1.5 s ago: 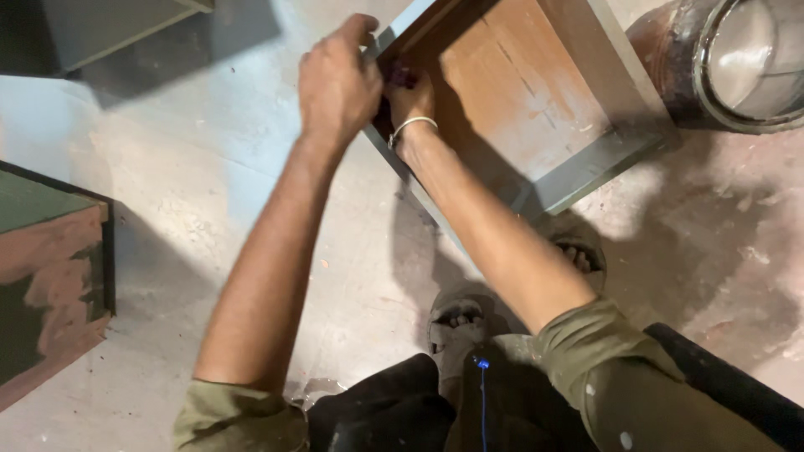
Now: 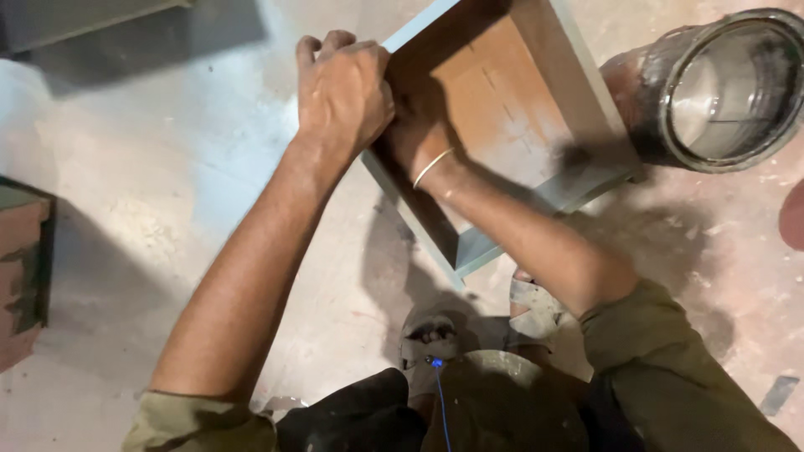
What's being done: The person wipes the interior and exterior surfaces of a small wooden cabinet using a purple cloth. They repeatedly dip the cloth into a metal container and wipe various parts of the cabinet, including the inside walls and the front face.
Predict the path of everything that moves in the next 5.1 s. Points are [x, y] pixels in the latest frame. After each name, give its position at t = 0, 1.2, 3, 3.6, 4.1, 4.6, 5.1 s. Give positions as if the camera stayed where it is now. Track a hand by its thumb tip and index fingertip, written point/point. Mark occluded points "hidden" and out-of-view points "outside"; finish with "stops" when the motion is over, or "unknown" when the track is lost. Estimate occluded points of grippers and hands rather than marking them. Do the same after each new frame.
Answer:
purple cloth: hidden [461, 189] [338, 156] [302, 99] [402, 264] [549, 198] [634, 222]
wooden drawer with blue front and brown interior: [496, 119] [475, 126] hidden hidden [381, 147] [417, 133] [453, 143]
right hand: [394, 124]/[392, 102] [480, 203]/[463, 189] [370, 218]/[351, 198] [323, 160]/[306, 139] [421, 275]/[400, 278] [558, 208]/[536, 180] [637, 238]/[647, 195]

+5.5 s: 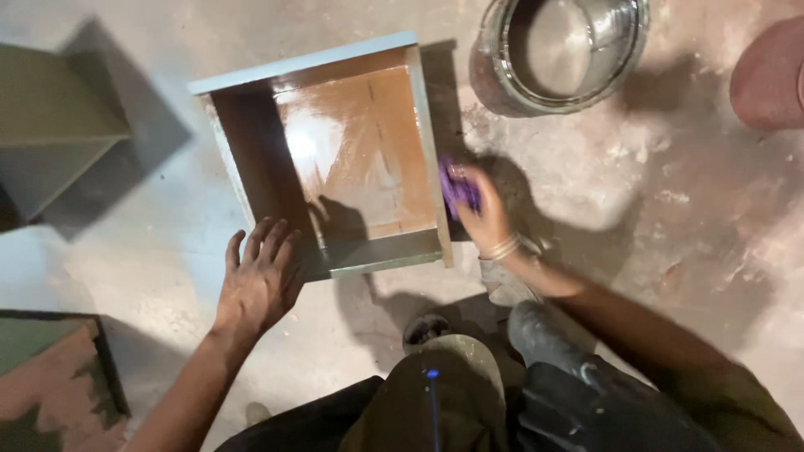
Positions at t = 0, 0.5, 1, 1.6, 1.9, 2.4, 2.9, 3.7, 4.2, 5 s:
purple cloth: [457, 190] [467, 233] [454, 97] [431, 103] [444, 254] [378, 226] [462, 192] [523, 164] [517, 141] [151, 255]
wooden drawer with blue front and brown interior: [329, 161] [350, 139] [350, 139] [350, 139] [350, 139] [350, 139] [350, 139] [380, 155] [377, 168] [198, 437]
left hand: [301, 269]/[294, 230] [399, 215]/[394, 189] [392, 224]/[391, 208] [348, 208]/[349, 196] [298, 207]/[294, 192] [232, 217]/[225, 206] [268, 204]/[263, 193] [357, 49]/[381, 79] [355, 69]/[358, 91] [253, 396]/[269, 394]
right hand: [458, 199]/[455, 167] [464, 240]/[464, 217] [457, 116]/[458, 83] [459, 127]/[428, 122] [470, 275]/[440, 267] [386, 249]/[369, 238] [473, 197]/[447, 178] [538, 183]/[518, 131] [539, 159]/[514, 110] [127, 244]/[149, 244]

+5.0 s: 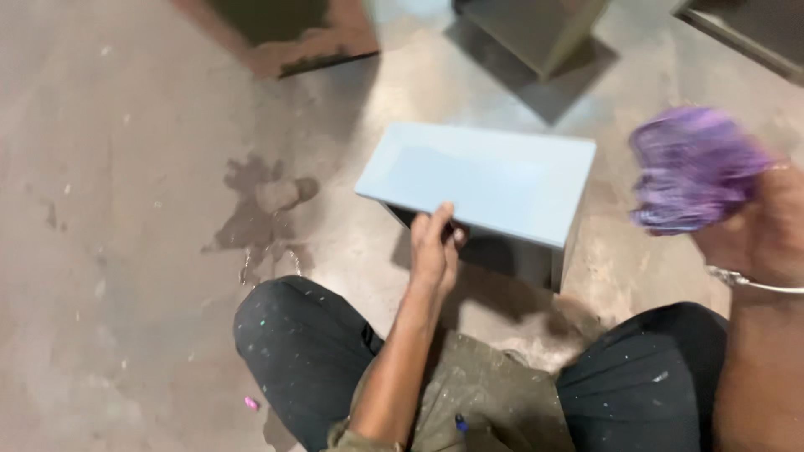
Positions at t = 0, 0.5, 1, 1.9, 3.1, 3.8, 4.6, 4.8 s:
purple cloth: [693, 169] [599, 165] [616, 190] [586, 194] [777, 406] [735, 414] [670, 384] [552, 330]
wooden drawer with blue front and brown interior: [480, 201] [279, 104] [252, 107] [241, 84] [225, 42] stops
wooden drawer with blue front, green sides and pale base: [534, 28] [534, 28] [534, 28] [534, 28] outside [465, 103] [454, 141] [446, 135]
left hand: [445, 203]/[443, 214] [261, 99]/[273, 105] [222, 106]/[231, 110] [207, 84]/[216, 87] outside [395, 169]/[432, 165] [342, 141]/[369, 138] [323, 122]/[348, 115]
right hand: [747, 176]/[682, 153] [624, 151]/[602, 154] [638, 183]/[625, 178] [612, 179]/[595, 166] outside/[803, 388] [765, 415]/[759, 390] [696, 374]/[676, 343] [564, 300]/[551, 285]

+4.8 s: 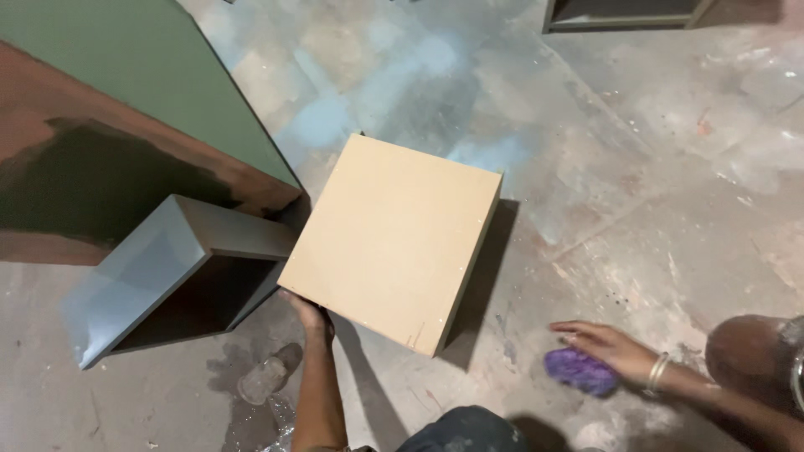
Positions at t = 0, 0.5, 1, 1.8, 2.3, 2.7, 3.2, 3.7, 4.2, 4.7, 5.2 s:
purple cloth: [580, 372] [506, 375] [600, 333] [789, 360] [747, 394] [751, 422] outside outside outside outside [685, 314]
wooden drawer with blue front, green sides and pale base: [394, 242] [393, 254] [414, 254] [466, 133] [541, 176] [623, 255] [620, 288] [592, 252] [567, 259] [555, 250] [557, 255]
left hand: [282, 292]/[302, 273] [298, 331]/[314, 315] [283, 303]/[308, 287] [429, 176]/[410, 99] [463, 176]/[490, 138] [540, 218]/[589, 209] [605, 194]/[629, 192] [582, 145]/[577, 139] [537, 355]/[543, 342] [557, 353]/[555, 334] [571, 350]/[562, 336]
right hand: [570, 337]/[553, 327] [486, 365]/[484, 323] [564, 301]/[546, 250] [796, 359]/[795, 319] [761, 408]/[760, 404] [764, 414]/[763, 390] outside outside outside outside [686, 321]/[685, 298]

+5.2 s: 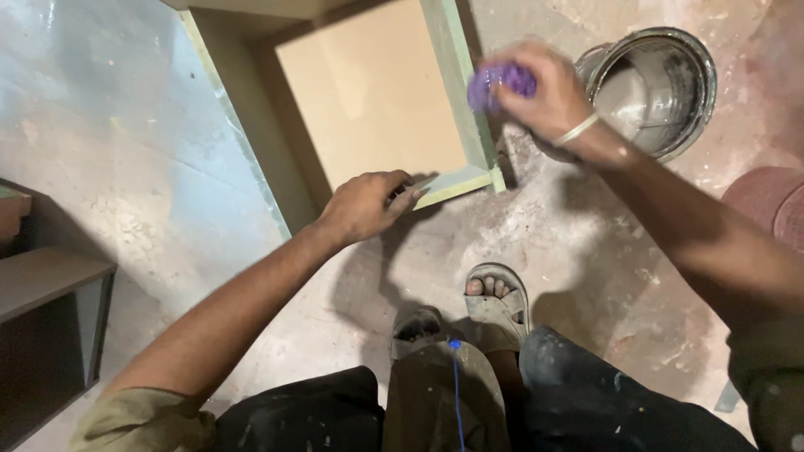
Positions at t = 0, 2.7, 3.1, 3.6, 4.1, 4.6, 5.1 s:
purple cloth: [499, 85] hidden [636, 107] [690, 109] [655, 141] [329, 229] [359, 214]
wooden drawer with blue front, green sides and pale base: [352, 103] [345, 93] [341, 100] [354, 83] [369, 103] [368, 121] [368, 121]
left hand: [417, 195]/[409, 185] [431, 179]/[416, 178] [435, 192]/[425, 178] [422, 216]/[424, 173] [438, 200]/[423, 162] [205, 134]/[213, 129] [232, 146]/[222, 129]

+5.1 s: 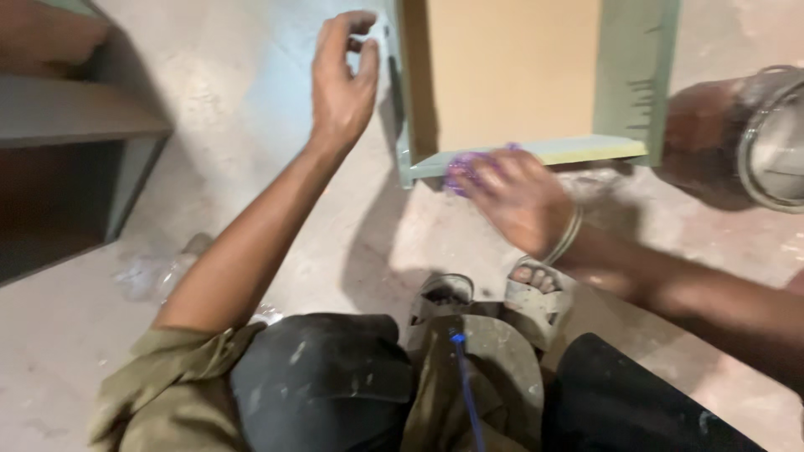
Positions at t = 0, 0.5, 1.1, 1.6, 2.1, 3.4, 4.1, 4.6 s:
purple cloth: [471, 171] [535, 171] [688, 166] [704, 148] [416, 162] outside outside outside
left hand: [372, 44]/[372, 22] [462, 59]/[474, 37] [440, 41]/[448, 26] [365, 48]/[374, 32] [358, 25]/[367, 25] [354, 24]/[362, 19] [359, 19]/[365, 13] [376, 18]/[379, 19]
right hand: [490, 196]/[466, 171] [562, 192]/[537, 169] [662, 187]/[667, 161] [699, 158]/[686, 138] [434, 179]/[396, 171] outside outside outside

